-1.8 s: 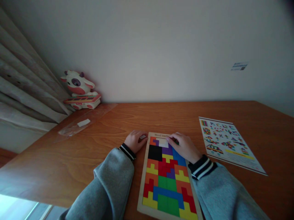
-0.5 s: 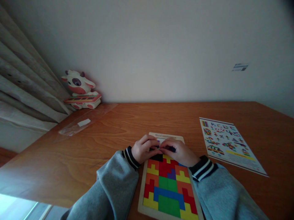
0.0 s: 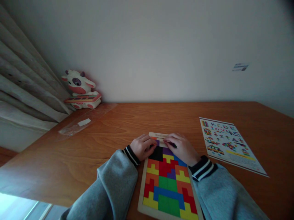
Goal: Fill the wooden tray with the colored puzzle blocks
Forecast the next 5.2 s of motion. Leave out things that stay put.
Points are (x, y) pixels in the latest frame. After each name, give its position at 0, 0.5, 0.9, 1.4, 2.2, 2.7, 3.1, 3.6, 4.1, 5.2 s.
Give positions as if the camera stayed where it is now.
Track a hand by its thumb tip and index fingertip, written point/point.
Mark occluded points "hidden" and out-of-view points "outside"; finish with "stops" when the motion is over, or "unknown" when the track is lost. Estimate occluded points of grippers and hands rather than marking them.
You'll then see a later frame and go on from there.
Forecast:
wooden puzzle tray: (169, 172) (169, 172) (169, 172) (169, 172) (169, 172) (169, 172) (169, 172) (169, 172) (169, 172) (169, 185)
bunch of colored puzzle blocks: (168, 174) (168, 174) (168, 174) (168, 174) (168, 174) (168, 174) (168, 174) (168, 174) (168, 174) (168, 188)
small white block: (162, 141) (162, 142) (162, 139) (161, 136) (167, 134) (165, 139) (163, 141) (162, 140) hidden hidden
left hand: (155, 146)/(157, 145) (150, 147)/(150, 142) (145, 145)/(147, 143) (150, 143)/(154, 140) (155, 148)/(158, 145) (155, 148)/(159, 146) (155, 149)/(158, 146) (156, 148)/(157, 140) (153, 144)/(155, 140) (158, 210)/(155, 175)
right hand: (166, 142)/(164, 142) (164, 145)/(163, 147) (182, 127)/(178, 128) (167, 139)/(164, 136) (172, 136)/(169, 134) (168, 140)/(166, 139) (167, 144)/(165, 143) (161, 147)/(160, 141) (159, 140)/(159, 136) (178, 164)/(175, 150)

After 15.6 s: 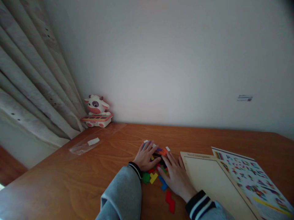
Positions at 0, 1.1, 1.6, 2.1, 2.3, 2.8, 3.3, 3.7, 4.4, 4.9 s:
wooden puzzle tray: (212, 185) (212, 185) (212, 185) (212, 185) (212, 185) (212, 185) (212, 185) (212, 185) (178, 175) (173, 166)
bunch of colored puzzle blocks: (157, 169) (152, 165) (152, 166) (150, 163) (149, 163) (149, 163) (149, 163) (148, 164) (143, 164) (141, 163)
left hand: (159, 158)/(157, 146) (151, 167)/(150, 155) (146, 160)/(142, 149) (147, 162)/(148, 155) (151, 178)/(151, 158) (147, 157)/(144, 148) (148, 158)/(148, 149) (154, 171)/(154, 155) (153, 168)/(152, 155) (149, 167)/(152, 158)
right hand: (160, 167)/(162, 156) (161, 160)/(161, 153) (158, 179)/(156, 162) (163, 166)/(161, 161) (161, 167)/(159, 161) (157, 172)/(154, 162) (160, 166)/(158, 157) (166, 157)/(163, 153) (160, 175)/(162, 172) (155, 185)/(155, 167)

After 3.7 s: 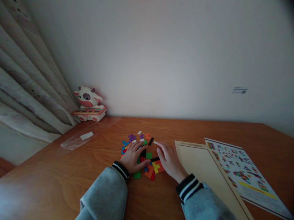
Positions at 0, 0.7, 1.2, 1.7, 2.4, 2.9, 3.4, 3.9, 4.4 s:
wooden puzzle tray: (201, 172) (172, 166) (166, 159) (174, 156) (166, 164) (166, 167) stops
bunch of colored puzzle blocks: (142, 156) (138, 157) (136, 155) (135, 153) (133, 154) (133, 155) (130, 152) stops
left hand: (149, 163)/(148, 148) (147, 160)/(147, 148) (143, 159)/(147, 151) (148, 165)/(151, 159) (145, 157)/(145, 151) (147, 159)/(144, 151) (146, 159)/(146, 151) (147, 159)/(147, 154) (146, 157)/(148, 154)
right hand: (161, 150)/(158, 145) (154, 166)/(157, 164) (149, 176)/(150, 159) (156, 165)/(157, 153) (147, 175)/(149, 160) (147, 173)/(148, 160) (146, 174)/(148, 160) (148, 171)/(149, 159) (150, 169)/(150, 158)

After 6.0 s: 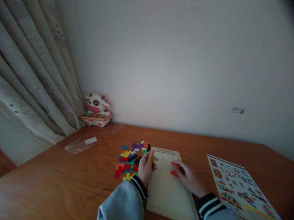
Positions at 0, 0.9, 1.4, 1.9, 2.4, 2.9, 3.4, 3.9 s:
orange U-shaped block: (175, 170) (179, 176) (178, 168) (175, 165) (170, 169) (172, 175) (172, 185) (172, 185)
yellow T-shaped block: (154, 159) (161, 170) (156, 161) (157, 161) (163, 166) (166, 171) (152, 153) (169, 173)
left hand: (154, 152)/(155, 151) (166, 171)/(163, 177) (160, 159)/(157, 158) (161, 163)/(159, 158) (166, 169)/(163, 164) (169, 175)/(162, 172) (150, 150)/(150, 151) (169, 175)/(167, 173)
right hand: (173, 165)/(170, 163) (177, 171)/(174, 170) (177, 167)/(176, 168) (179, 166)/(175, 162) (175, 168)/(171, 163) (169, 176)/(167, 176) (173, 174)/(170, 167) (171, 177)/(168, 176)

